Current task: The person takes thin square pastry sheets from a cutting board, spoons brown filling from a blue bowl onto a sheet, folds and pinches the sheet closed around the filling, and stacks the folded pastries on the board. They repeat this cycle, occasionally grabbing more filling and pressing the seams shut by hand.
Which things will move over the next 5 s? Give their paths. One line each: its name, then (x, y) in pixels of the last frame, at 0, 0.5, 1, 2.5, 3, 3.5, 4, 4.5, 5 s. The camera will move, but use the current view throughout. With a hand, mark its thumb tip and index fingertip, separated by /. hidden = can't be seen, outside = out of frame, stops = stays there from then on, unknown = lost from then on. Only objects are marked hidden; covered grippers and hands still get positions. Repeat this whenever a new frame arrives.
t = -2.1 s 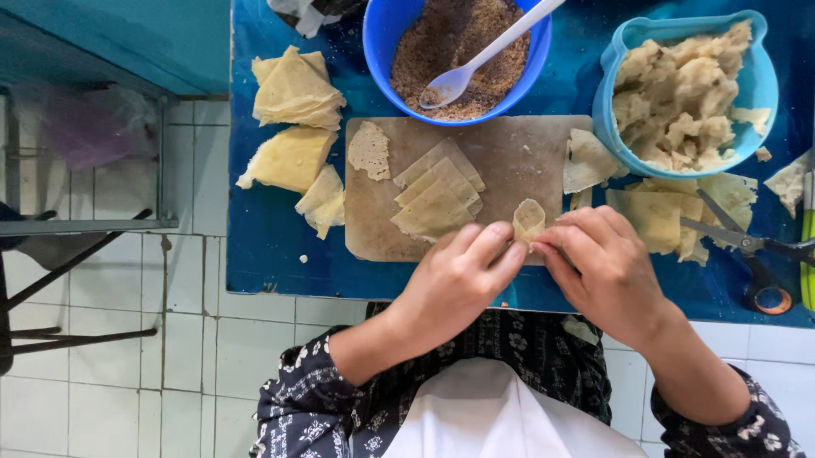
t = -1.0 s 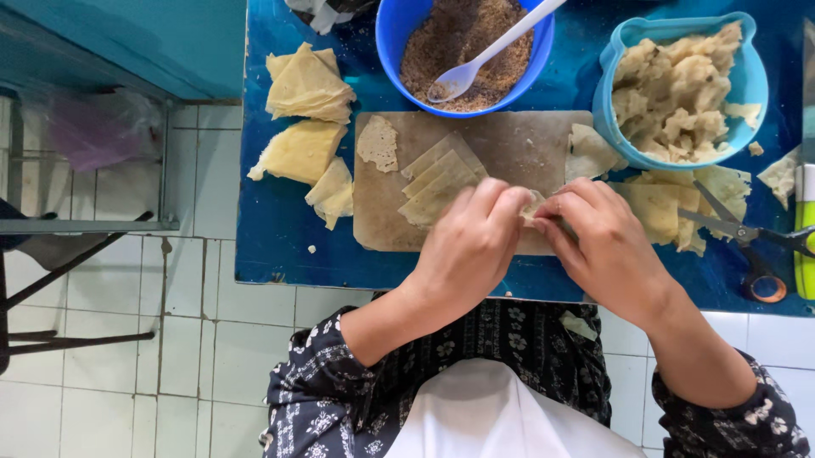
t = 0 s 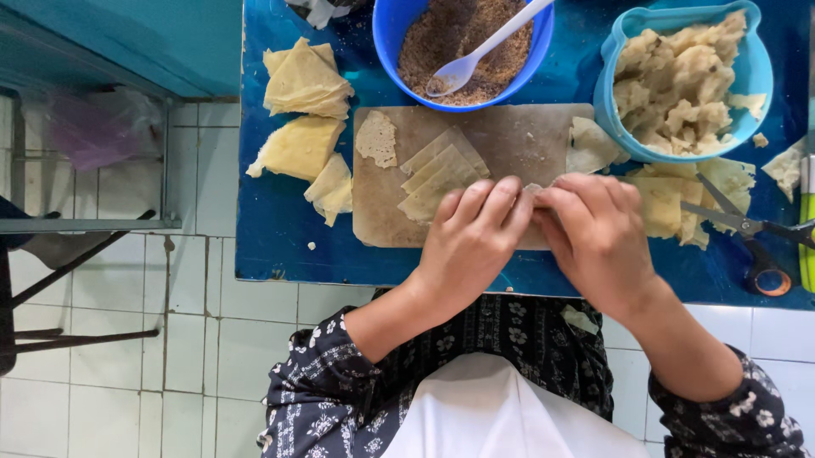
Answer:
white plastic spoon: (485, 48) (485, 48) (485, 48) (485, 48) (485, 48) (459, 30) (485, 26) (604, 122) (535, 253)
thin pastry sheet: (532, 197) (535, 213) (558, 136) hidden hidden hidden hidden hidden hidden
thin pastry sheet: (432, 196) (432, 196) (432, 196) (498, 191) (498, 197) (498, 197) (498, 197) (498, 197) (484, 203)
left hand: (510, 220)/(523, 188) (508, 235)/(517, 198) (429, 191)/(426, 157) (434, 195)/(432, 175) (484, 223)/(486, 205) (495, 217)/(499, 201) (488, 219)/(483, 214) (479, 223)/(475, 214) (478, 222)/(472, 212)
right hand: (540, 214)/(542, 195) (551, 231)/(545, 197) (581, 146)/(584, 133) (567, 238)/(542, 207) outside outside/(476, 6) outside/(493, 10) (654, 92)/(629, 111) (551, 284)/(550, 275)

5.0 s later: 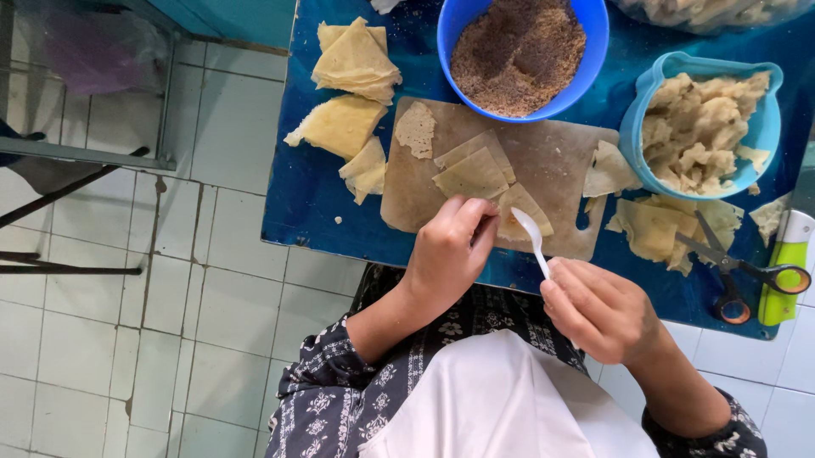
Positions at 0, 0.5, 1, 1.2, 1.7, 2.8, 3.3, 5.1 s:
white plastic spoon: (541, 258) (615, 127) (551, 34) stops
left hand: (495, 222)/(492, 212) (512, 227)/(515, 213) (512, 234)/(508, 226) (517, 236)/(511, 227) (509, 245)/(520, 220) (502, 239)/(510, 223) (503, 231)/(504, 217) (464, 173)/(456, 167)
right hand: (552, 289)/(554, 281) (622, 144)/(647, 131) (580, 204)/(592, 199) (550, 245)/(560, 236) (538, 242)/(538, 226) (534, 241)/(534, 221) (526, 254)/(528, 234) unknown

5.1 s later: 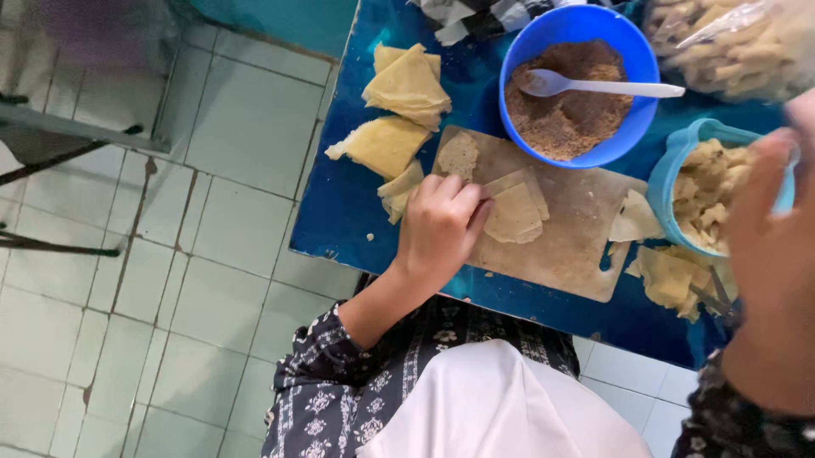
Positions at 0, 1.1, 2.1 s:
white plastic spoon: (596, 87) (597, 87) (633, 157)
thin pastry sheet: (512, 214) (512, 214) (559, 251)
left hand: (490, 202)/(483, 196) (504, 250)/(508, 245) (523, 258)/(519, 245)

